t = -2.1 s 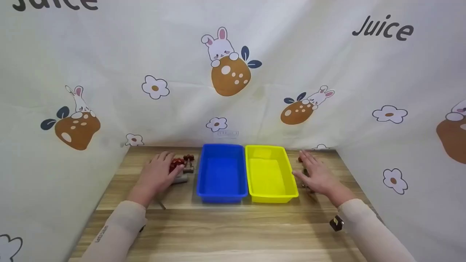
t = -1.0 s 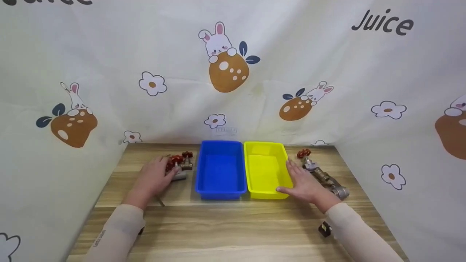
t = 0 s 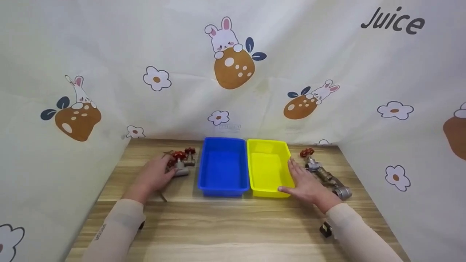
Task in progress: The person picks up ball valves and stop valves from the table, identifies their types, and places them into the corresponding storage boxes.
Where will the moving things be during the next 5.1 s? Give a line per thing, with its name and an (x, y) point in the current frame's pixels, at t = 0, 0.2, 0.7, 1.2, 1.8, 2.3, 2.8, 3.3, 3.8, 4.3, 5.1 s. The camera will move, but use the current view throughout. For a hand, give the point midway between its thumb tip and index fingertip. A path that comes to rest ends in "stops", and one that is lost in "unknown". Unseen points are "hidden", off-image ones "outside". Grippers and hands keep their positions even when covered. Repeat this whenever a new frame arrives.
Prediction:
silver stop valve with red handwheel: (180, 165) (180, 165) (180, 165) (180, 165) (180, 165) (180, 165) (182, 166) (182, 166) (182, 162) (182, 159) (191, 153)
left hand: (173, 167) (172, 168) (175, 165) (179, 162) (181, 163) (182, 163) (183, 164) (183, 165) (182, 162) (182, 159) (193, 154)

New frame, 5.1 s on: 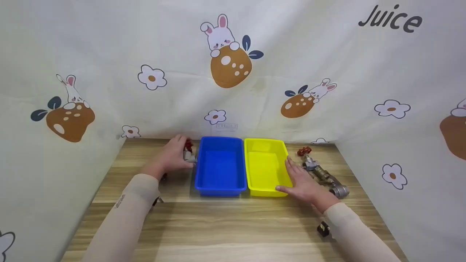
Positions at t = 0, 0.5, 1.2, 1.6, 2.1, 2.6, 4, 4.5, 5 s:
silver stop valve with red handwheel: (188, 153) (194, 150) (203, 144) (208, 141) (214, 141) (218, 139) (229, 135) (230, 138) (232, 143)
left hand: (190, 154) (197, 150) (206, 144) (211, 143) (217, 141) (220, 139) (231, 134) (232, 139) (233, 144)

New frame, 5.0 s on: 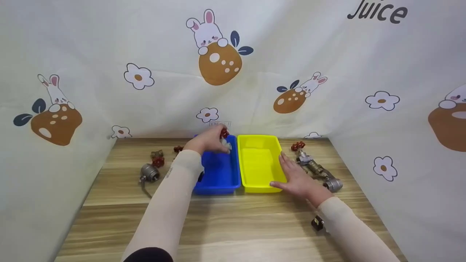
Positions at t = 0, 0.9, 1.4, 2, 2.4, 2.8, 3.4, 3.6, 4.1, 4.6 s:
silver stop valve with red handwheel: (224, 141) (225, 147) (226, 150) (227, 153) stops
left hand: (226, 142) (226, 148) (226, 150) (227, 154) (228, 153) (228, 152) (230, 151) (229, 149) (227, 144) (211, 138)

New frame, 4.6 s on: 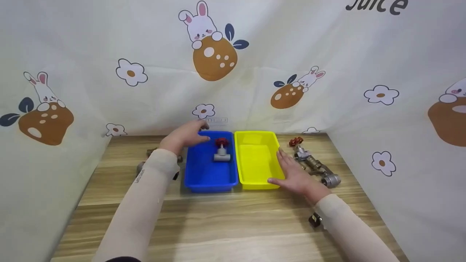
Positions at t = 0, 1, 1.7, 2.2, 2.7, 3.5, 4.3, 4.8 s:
left hand: (207, 135) (178, 138) (175, 146) (175, 152) (176, 154) (175, 158) (175, 160) (176, 155)

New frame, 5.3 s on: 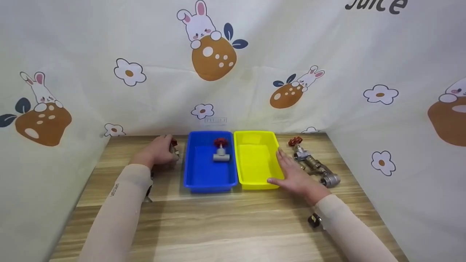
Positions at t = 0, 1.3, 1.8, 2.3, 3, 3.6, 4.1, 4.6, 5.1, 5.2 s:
small brass stop valve with red handwheel: (173, 148) (181, 141) (184, 138) (185, 136) (187, 135) (191, 136) (195, 136) (199, 137) (202, 136) (203, 136)
left hand: (173, 152) (183, 145) (186, 143) (186, 140) (188, 139) (192, 140) (195, 140) (199, 140) (202, 139) (202, 139)

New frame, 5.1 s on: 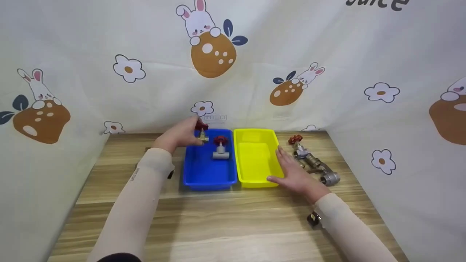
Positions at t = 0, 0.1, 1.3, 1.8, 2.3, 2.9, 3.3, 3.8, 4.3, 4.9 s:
small brass stop valve with red handwheel: (202, 133) (203, 133) (209, 134) (208, 137) (209, 140) (210, 143) stops
left hand: (201, 136) (202, 136) (208, 135) (207, 139) (206, 142) (206, 146) (206, 150) (206, 151) (206, 149) (207, 146)

